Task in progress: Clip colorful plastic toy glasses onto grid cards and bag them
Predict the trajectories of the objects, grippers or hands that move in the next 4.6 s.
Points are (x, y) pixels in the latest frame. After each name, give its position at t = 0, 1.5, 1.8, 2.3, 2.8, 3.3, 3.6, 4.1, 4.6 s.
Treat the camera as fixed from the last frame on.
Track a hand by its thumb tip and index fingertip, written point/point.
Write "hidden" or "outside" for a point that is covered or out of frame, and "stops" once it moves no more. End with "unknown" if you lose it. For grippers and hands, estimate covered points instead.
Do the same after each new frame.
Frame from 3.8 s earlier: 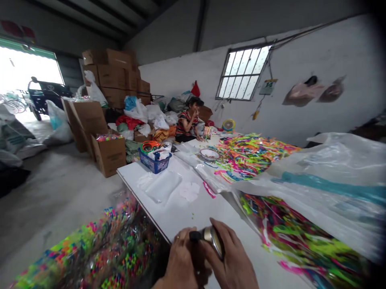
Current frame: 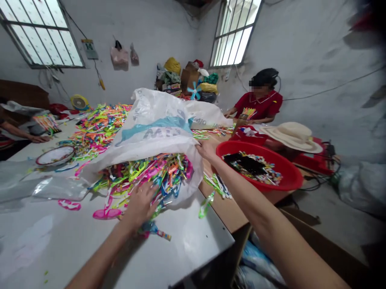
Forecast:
black grid card: hidden (255, 164) (169, 249) outside outside (126, 288) outside outside outside
blue toy glasses: hidden hidden hidden (153, 228) (144, 250) (96, 283) outside outside outside
blue toy glasses: hidden hidden hidden hidden hidden hidden hidden (138, 254) (139, 245)
left hand: (156, 199)/(159, 186) (159, 232)/(162, 219) (172, 272)/(174, 249) outside outside outside outside outside outside
right hand: (198, 145)/(197, 145) (238, 167)/(234, 158) (189, 266)/(180, 244) (157, 237)/(157, 235) (125, 286)/(130, 284) (111, 284)/(114, 279) (125, 261)/(118, 255) (156, 279)/(149, 274) (146, 229)/(143, 229)

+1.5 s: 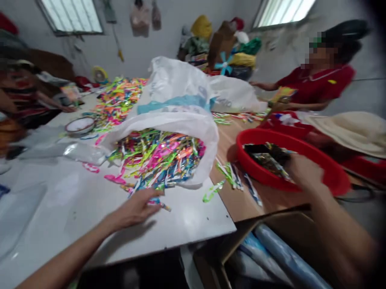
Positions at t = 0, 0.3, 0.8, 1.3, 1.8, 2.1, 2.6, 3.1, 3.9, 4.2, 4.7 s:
black grid card: (283, 159) (166, 222) (112, 267) (126, 247) (129, 240) (122, 248) (116, 248) (117, 251) (121, 235) (111, 255) (107, 239)
blue toy glasses: hidden hidden (155, 201) (145, 217) (107, 230) (100, 236) (87, 237) (92, 237) (94, 228) (85, 254) (77, 233)
blue toy glasses: hidden hidden hidden hidden hidden hidden (141, 218) (142, 212) hidden hidden (97, 192)
left hand: (159, 206)/(163, 195) (165, 241)/(171, 222) (117, 264)/(119, 267) (124, 282)/(128, 256) (121, 277)/(132, 260) (113, 282)/(122, 265) (110, 279)/(116, 264) (108, 277)/(113, 261) (101, 255)/(105, 240) (100, 276)/(98, 259) (96, 256)/(92, 242)
right hand: (259, 159)/(256, 148) (182, 241)/(177, 220) (158, 209)/(159, 207) (127, 239)/(131, 238) (117, 234)/(120, 231) (129, 221)/(124, 215) (153, 240)/(148, 235) (149, 200)/(146, 200) (109, 237)/(109, 234) (103, 232)/(104, 226) (101, 228)/(106, 215)

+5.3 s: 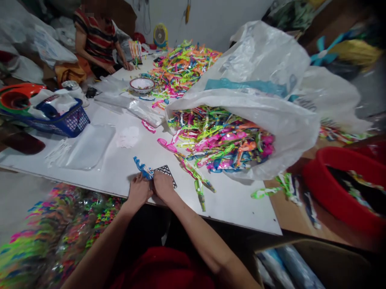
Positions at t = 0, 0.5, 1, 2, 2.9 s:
pink toy glasses: (168, 146) (166, 140) (161, 171) (149, 175) (148, 171)
green toy glasses: (203, 179) (203, 179) (203, 179) (203, 179) (155, 178)
right hand: (158, 181)/(156, 180) (177, 150)/(179, 151) (159, 182)/(161, 181) (177, 183)/(176, 178) (164, 185)/(162, 185)

